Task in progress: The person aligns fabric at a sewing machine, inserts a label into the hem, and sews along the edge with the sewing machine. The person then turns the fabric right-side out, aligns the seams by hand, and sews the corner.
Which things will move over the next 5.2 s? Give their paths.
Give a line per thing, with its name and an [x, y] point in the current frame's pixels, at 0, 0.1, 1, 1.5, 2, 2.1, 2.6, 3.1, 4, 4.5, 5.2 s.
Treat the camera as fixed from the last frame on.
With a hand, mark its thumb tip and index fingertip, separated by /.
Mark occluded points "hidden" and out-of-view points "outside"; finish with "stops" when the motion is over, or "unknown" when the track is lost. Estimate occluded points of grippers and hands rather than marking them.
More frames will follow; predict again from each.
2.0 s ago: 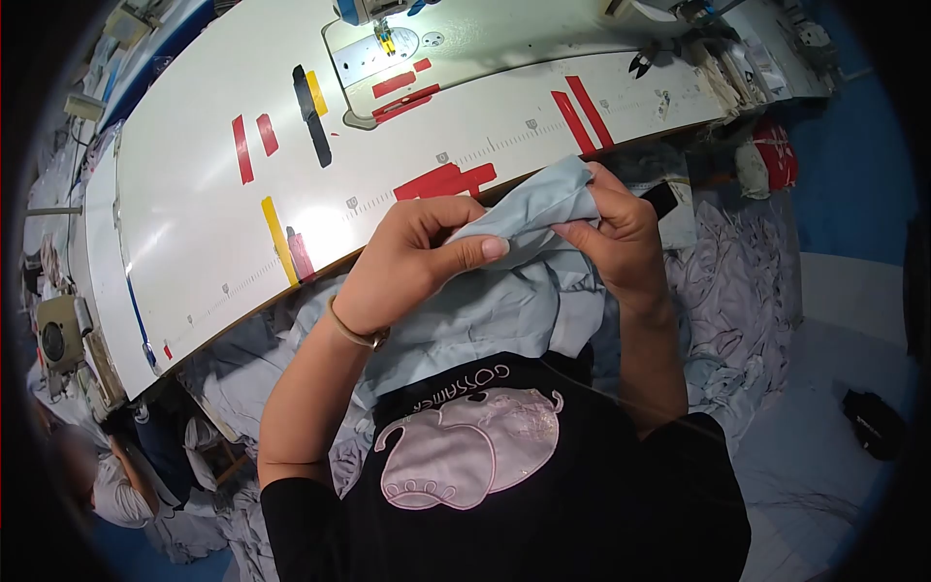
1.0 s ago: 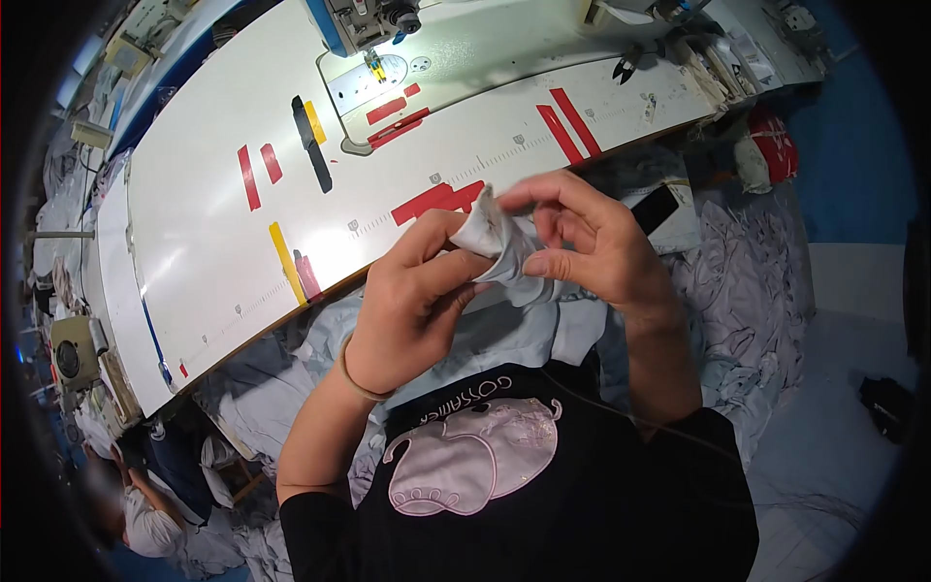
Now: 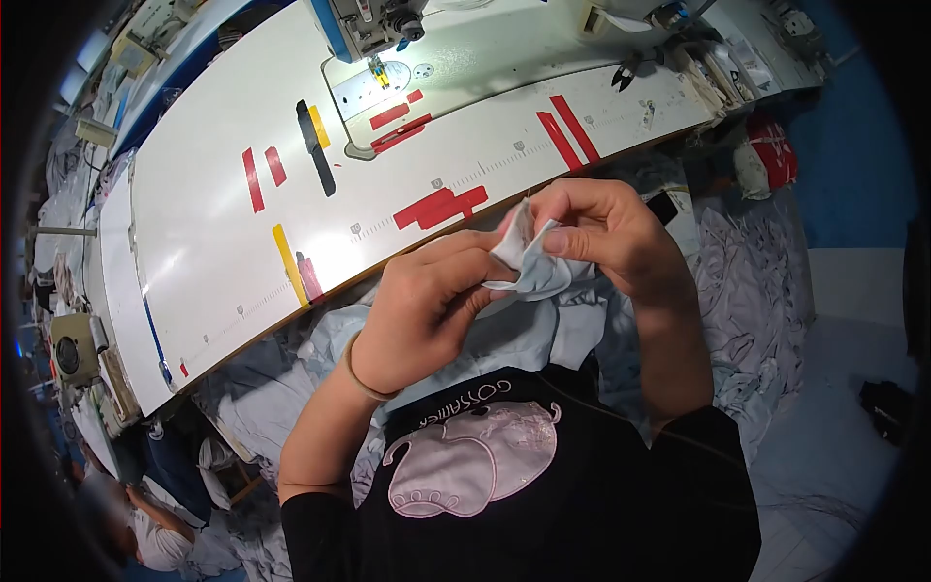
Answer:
light blue fabric with white patterned side: [516, 313] [517, 308] [494, 303] [440, 309] [419, 316] [416, 317] [387, 342] [399, 344] [507, 283] [490, 280] [393, 317]
left hand: [494, 296]/[503, 279] [499, 300]/[501, 283] [438, 326]/[404, 318] [380, 317]/[348, 316] [308, 303]/[306, 318] [304, 318]/[296, 327] [211, 374]/[227, 385] [285, 374]/[265, 383] [253, 332]/[250, 352] [239, 331]/[237, 349] [266, 321]/[263, 314]
right hand: [546, 246]/[542, 241] [551, 225]/[553, 221] [613, 174]/[622, 178] [642, 159]/[647, 169] [646, 168]/[649, 173] [655, 171]/[658, 175] [770, 164]/[769, 161] [730, 170]/[730, 169] [654, 183]/[667, 185] [657, 165]/[669, 137] [653, 140]/[656, 122]

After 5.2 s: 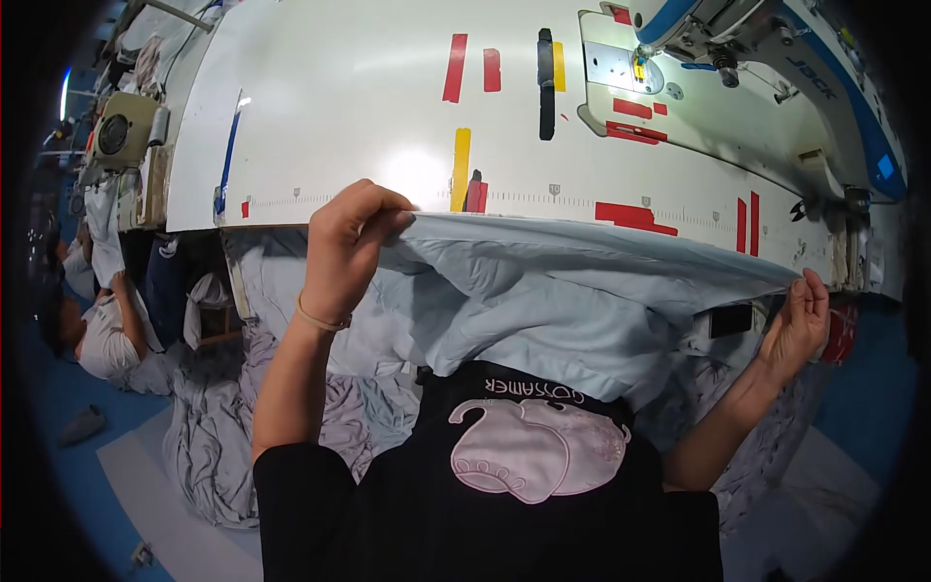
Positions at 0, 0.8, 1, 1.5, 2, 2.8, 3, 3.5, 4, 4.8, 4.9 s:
light blue fabric with white patterned side: [545, 298] [628, 266] [638, 265] [642, 260] [560, 260] [559, 260] [570, 247] [590, 248] [589, 246] [617, 223] [626, 210]
left hand: [402, 223]/[405, 214] [389, 205]/[383, 207] [390, 208]/[385, 206] [396, 208]/[396, 198] [440, 186]/[443, 179] [446, 194]/[443, 191] [491, 178]/[485, 175] [568, 177]/[568, 170] [561, 177]/[554, 170] [594, 99]/[586, 92] [604, 84]/[597, 76]
right hand: [800, 284]/[808, 272] [739, 238]/[753, 232] [741, 239]/[756, 231] [740, 243]/[757, 255] [742, 241]/[755, 259] [742, 238]/[753, 251] [735, 194]/[748, 172] [622, 195]/[625, 198] [630, 191]/[639, 189] [660, 123]/[673, 131] [670, 109]/[684, 119]

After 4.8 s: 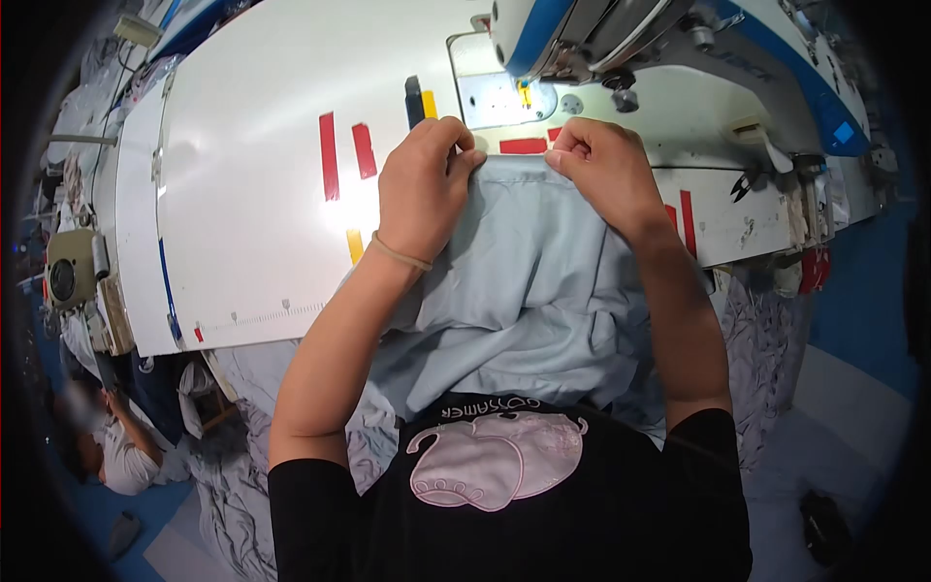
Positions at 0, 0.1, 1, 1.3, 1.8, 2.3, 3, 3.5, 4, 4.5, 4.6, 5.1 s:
light blue fabric with white patterned side: [524, 284] [533, 265] [562, 223] [561, 226] [560, 229] [561, 220] [568, 220] [556, 232] [551, 235] [556, 234] [555, 232] [551, 242]
left hand: [474, 155]/[463, 151] [484, 131]/[473, 126] [515, 118]/[517, 104] [517, 146]/[520, 121] [506, 142]/[516, 109] [504, 140]/[516, 107] [514, 153]/[519, 131] [507, 146]/[519, 111] [503, 146]/[516, 106] stops
right hand: [556, 155]/[574, 158] [567, 132]/[585, 138] [593, 116]/[596, 86] [592, 125]/[593, 101] [583, 112]/[580, 94] [602, 117]/[589, 97] [594, 119]/[596, 98] [627, 121]/[628, 98] [649, 126]/[654, 100] [643, 114]/[656, 87] [640, 113]/[653, 81] [649, 93]/[642, 63]

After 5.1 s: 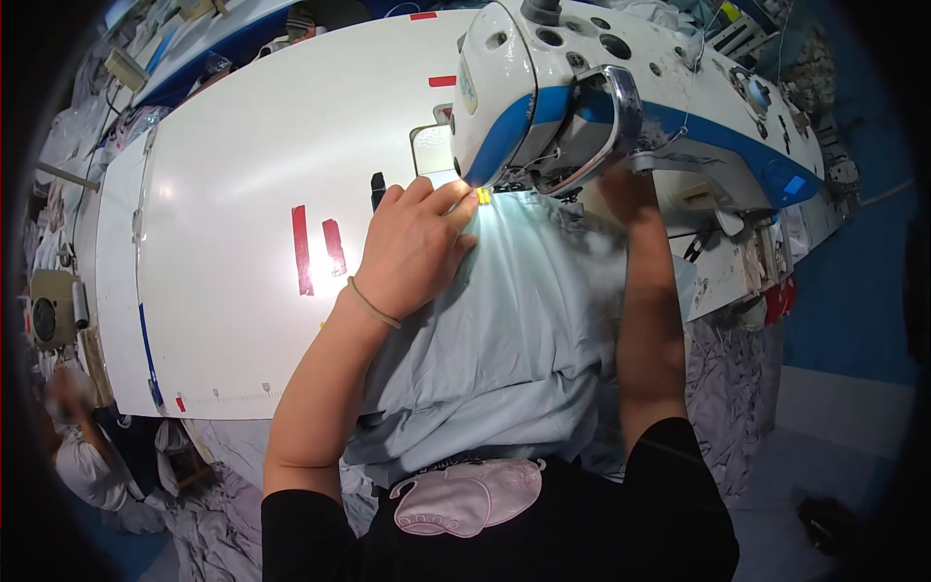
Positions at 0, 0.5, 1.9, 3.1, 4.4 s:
light blue fabric with white patterned side: [509, 327] [500, 335] [327, 241] [343, 321] [346, 354]
left hand: [465, 242]/[473, 203] [463, 239]/[473, 200] outside [433, 181]/[420, 177] [408, 397]/[398, 377]
right hand: [601, 171]/[595, 141] [584, 147]/[595, 132] [521, 354]/[536, 339] [495, 426]/[483, 421] [506, 419]/[499, 409]

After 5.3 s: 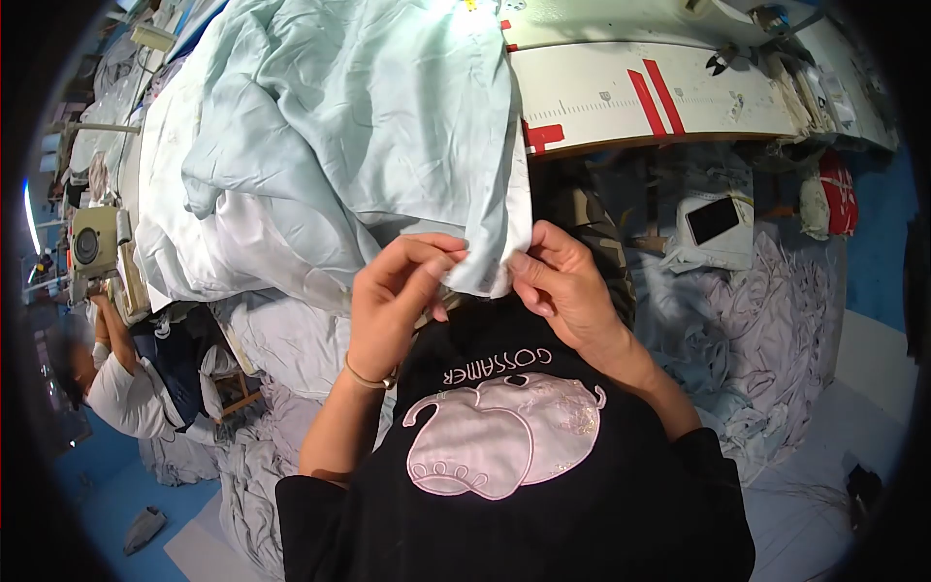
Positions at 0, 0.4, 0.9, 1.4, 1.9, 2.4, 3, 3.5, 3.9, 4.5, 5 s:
light blue fabric with white patterned side: [342, 145] [333, 153] [304, 140] [351, 131] [359, 139] [365, 137] [353, 125] [325, 102] [332, 82] [335, 68] [329, 63]
left hand: [441, 271]/[445, 261] [433, 242]/[430, 237] [297, 233]/[299, 213] [517, 298]/[530, 273] [524, 300]/[524, 288] [525, 298]/[541, 278] [523, 300]/[536, 291] [449, 93]/[445, 52] [479, 94]/[485, 42] [465, 72]/[478, 24] [466, 57]/[476, 12]
right hand: [517, 259]/[512, 255] [509, 262]/[503, 254] [523, 261]/[520, 262] [542, 269]/[537, 274] [544, 278]/[540, 281] [554, 287]/[546, 283] [549, 234]/[534, 217] [542, 228]/[530, 223] [565, 224]/[552, 217] [562, 200]/[545, 191] [570, 188]/[546, 170]

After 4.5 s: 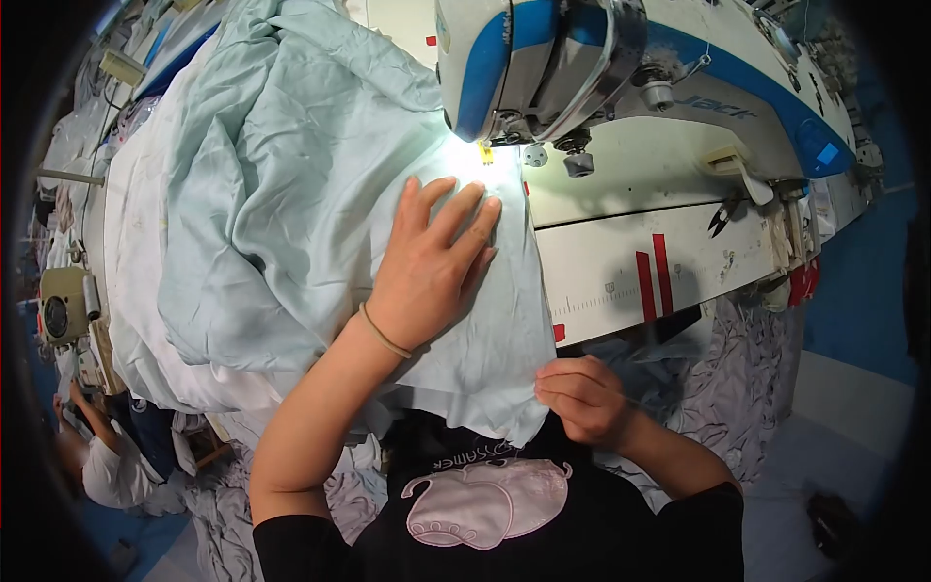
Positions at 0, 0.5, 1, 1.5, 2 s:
light blue fabric with white patterned side: [327, 233] [320, 225] [322, 224] [316, 215] [310, 221]
left hand: [475, 255]/[499, 204] [477, 235]/[499, 186] [481, 230]/[501, 193] [468, 201]/[495, 174] [476, 229]/[503, 207]
right hand: [555, 395]/[543, 395] [564, 386]/[547, 380] [565, 379]/[549, 374] [555, 355]/[542, 351] unknown

